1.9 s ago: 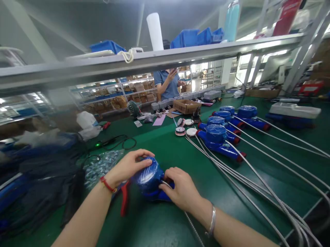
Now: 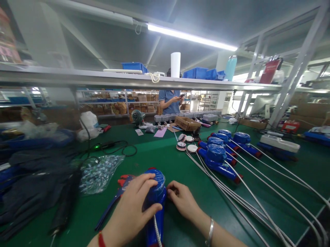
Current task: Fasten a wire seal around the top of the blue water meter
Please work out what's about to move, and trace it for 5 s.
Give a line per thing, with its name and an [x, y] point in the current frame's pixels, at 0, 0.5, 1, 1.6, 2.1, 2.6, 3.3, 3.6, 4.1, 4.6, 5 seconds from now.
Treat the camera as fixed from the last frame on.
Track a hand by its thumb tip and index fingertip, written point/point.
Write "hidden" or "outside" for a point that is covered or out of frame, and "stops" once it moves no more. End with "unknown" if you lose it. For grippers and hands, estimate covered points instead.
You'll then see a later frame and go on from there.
left hand: [157, 200]/[158, 184] [138, 210]/[139, 196] [139, 214]/[142, 194] [132, 168]/[131, 166] [137, 166]/[134, 166] [136, 166]/[133, 166] [136, 164]/[132, 165] [132, 173]/[133, 175] [136, 201]/[137, 196] [126, 201]/[131, 194] [128, 200]/[130, 195]
right hand: [169, 190]/[166, 193] [168, 190]/[162, 189] [168, 192]/[163, 190] [169, 186]/[165, 181] [170, 189]/[164, 183] [170, 189]/[164, 186] [171, 190]/[164, 187] [171, 190]/[164, 187] [171, 187]/[165, 183] [176, 182]/[172, 179] [176, 183]/[171, 179]

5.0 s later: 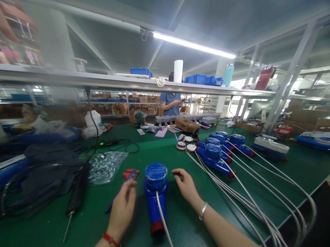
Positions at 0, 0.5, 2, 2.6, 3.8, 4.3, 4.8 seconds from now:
left hand: [135, 187]/[136, 183] [137, 189]/[139, 188] [147, 187]/[147, 193] [148, 184]/[148, 193] [149, 194]/[148, 191] [148, 193]/[143, 192] [150, 196]/[145, 191]
right hand: [176, 175]/[172, 172] [175, 177]/[170, 174] [157, 191]/[150, 171] [157, 190]/[150, 171] [156, 192]/[151, 171] [158, 184]/[159, 160] [169, 164]/[165, 158]

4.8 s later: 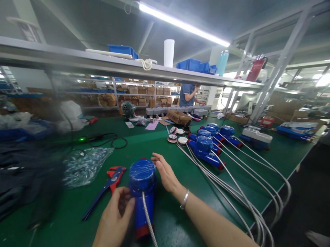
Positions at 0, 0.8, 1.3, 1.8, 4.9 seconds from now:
blue water meter with metal cable: [142, 184] [143, 184] [143, 184] [143, 179] [159, 204]
red and blue wire stripper pliers: [111, 182] [111, 182] [111, 182] [111, 182] [97, 238]
left hand: [135, 197]/[130, 192] [139, 199]/[131, 191] [145, 208]/[134, 198] [137, 201]/[134, 191] outside
right hand: [157, 160]/[153, 154] [156, 161]/[149, 160] [158, 159]/[146, 165] [161, 156]/[149, 159] [164, 243]/[154, 183]

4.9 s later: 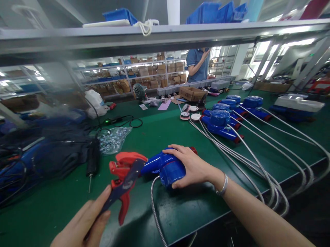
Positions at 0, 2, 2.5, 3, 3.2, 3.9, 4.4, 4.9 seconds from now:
blue water meter with metal cable: [169, 167] [155, 149] stops
red and blue wire stripper pliers: [124, 183] [131, 152] stops
thin seal wire: hidden hidden [164, 149] [154, 163] [152, 158] [145, 156] [147, 155] [150, 150]
right hand: [173, 191]/[164, 152] [165, 148]/[170, 131] [171, 145]/[165, 150] [156, 164]/[156, 168] [161, 156]/[159, 163] [169, 144]/[167, 150] [167, 145]/[166, 151] [166, 146]/[165, 146]

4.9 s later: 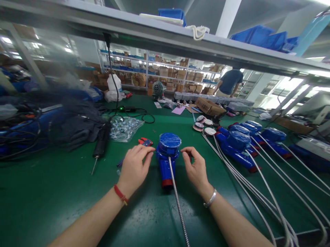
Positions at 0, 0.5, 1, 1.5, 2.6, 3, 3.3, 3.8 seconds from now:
thin seal wire: [166, 152] [167, 152] [169, 158] [169, 158] [170, 163] [168, 164] [166, 165] hidden
small translucent plastic seal: [119, 172] [119, 172] [119, 172] hidden [154, 165] [153, 169] [150, 169] hidden
left hand: [152, 153]/[155, 152] [152, 153]/[153, 154] [165, 158]/[164, 157] [162, 161]/[162, 159] [162, 162]/[162, 163] [164, 166]/[162, 171] [162, 167]/[160, 171] [149, 159]/[152, 151]
right hand: [184, 152]/[181, 152] [184, 153]/[182, 153] [175, 158]/[174, 158] [182, 158]/[181, 158] [176, 159]/[179, 159] [173, 163]/[175, 163] [171, 162]/[174, 163] [191, 156]/[190, 153]

